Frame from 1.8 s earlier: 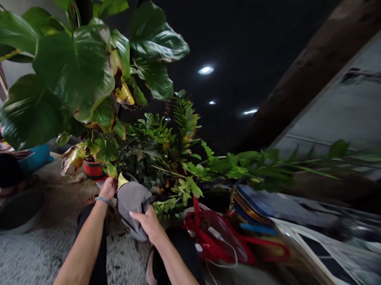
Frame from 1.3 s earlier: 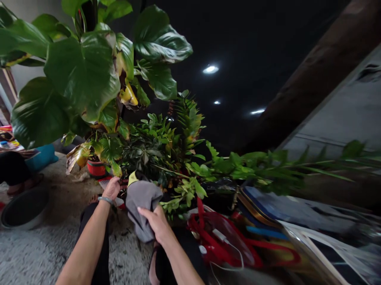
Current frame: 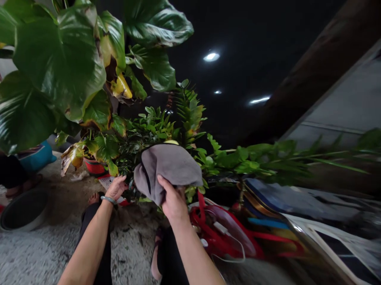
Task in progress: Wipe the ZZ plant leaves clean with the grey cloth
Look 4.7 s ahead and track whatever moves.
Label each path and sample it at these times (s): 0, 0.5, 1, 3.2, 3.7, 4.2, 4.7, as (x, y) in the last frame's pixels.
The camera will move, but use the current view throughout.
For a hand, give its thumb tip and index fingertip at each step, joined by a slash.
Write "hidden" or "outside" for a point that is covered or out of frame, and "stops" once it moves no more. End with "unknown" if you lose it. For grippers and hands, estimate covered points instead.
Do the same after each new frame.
grey and yellow cloth: (167, 169) (155, 169) (143, 170) (136, 184) (150, 187) (162, 186) (162, 173)

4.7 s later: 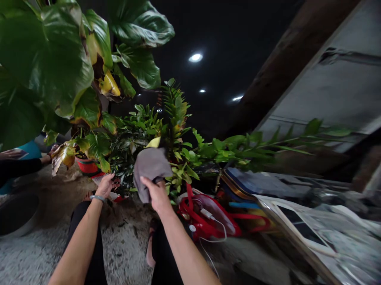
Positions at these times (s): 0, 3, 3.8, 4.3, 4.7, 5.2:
grey and yellow cloth: (152, 166) (133, 183) (159, 172) (158, 171) (148, 158) (135, 170)
left hand: (117, 174)/(116, 175) (131, 186)/(120, 164) (154, 179)/(154, 159) (152, 179)/(154, 159) (146, 168)/(142, 148) (134, 183)/(130, 161)
right hand: (141, 179)/(144, 176) (158, 163)/(158, 164) (153, 174)/(154, 177) (151, 174)/(152, 177) (153, 175)/(153, 177) (157, 173)/(155, 175)

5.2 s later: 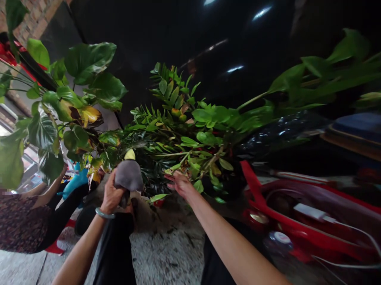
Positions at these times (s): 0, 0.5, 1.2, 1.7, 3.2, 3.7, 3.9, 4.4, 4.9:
grey and yellow cloth: (128, 176) (133, 183) (141, 206) (143, 196) (139, 192) (114, 179) (105, 175) (122, 186) (136, 190)
left hand: (127, 187)/(122, 169) (130, 194)/(126, 176) (130, 208)/(134, 189) (137, 199)/(138, 181) (131, 197)/(132, 178) unknown
right hand: (167, 172)/(167, 175) (165, 174)/(167, 177) stops

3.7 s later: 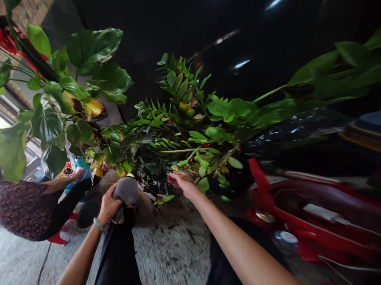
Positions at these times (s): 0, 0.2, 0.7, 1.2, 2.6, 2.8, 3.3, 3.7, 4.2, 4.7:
grey and yellow cloth: (117, 174) (108, 169) (127, 181) (141, 185) (151, 174) (131, 155) (134, 176) (142, 195) (149, 200) (143, 192)
right hand: (167, 174)/(168, 176) (167, 174)/(167, 176) (168, 173)/(167, 176) (170, 173)/(169, 176) (172, 174)/(171, 176) (172, 174)/(171, 177) (175, 173)/(173, 176) (172, 172)/(171, 174) (169, 172)/(169, 175) (168, 172)/(168, 176)

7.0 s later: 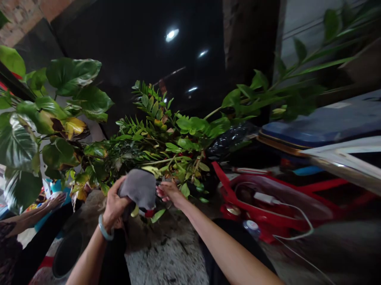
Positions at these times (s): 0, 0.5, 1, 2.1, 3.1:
grey and yellow cloth: (139, 188) (143, 202) (155, 214) (155, 232) (139, 177)
left hand: (133, 195)/(128, 178) (137, 207)/(135, 189) (146, 220)/(148, 200) outside/(145, 235) (123, 200)/(123, 198)
right hand: (156, 186)/(157, 189) (161, 184)/(161, 186) (158, 184)/(160, 187) (150, 249)/(156, 237) (134, 188)/(142, 181)

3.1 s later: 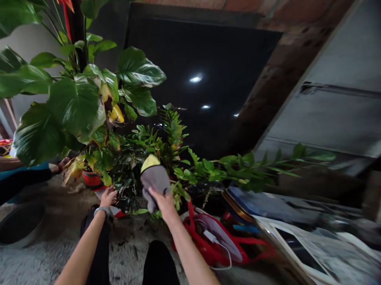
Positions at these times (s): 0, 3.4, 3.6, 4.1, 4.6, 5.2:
grey and yellow cloth: (154, 181) (149, 174) (144, 201) (143, 201) (141, 200) (140, 199)
right hand: (149, 189)/(153, 185) (147, 186)/(152, 182) (149, 197)/(147, 197) (146, 201)/(149, 195) unknown

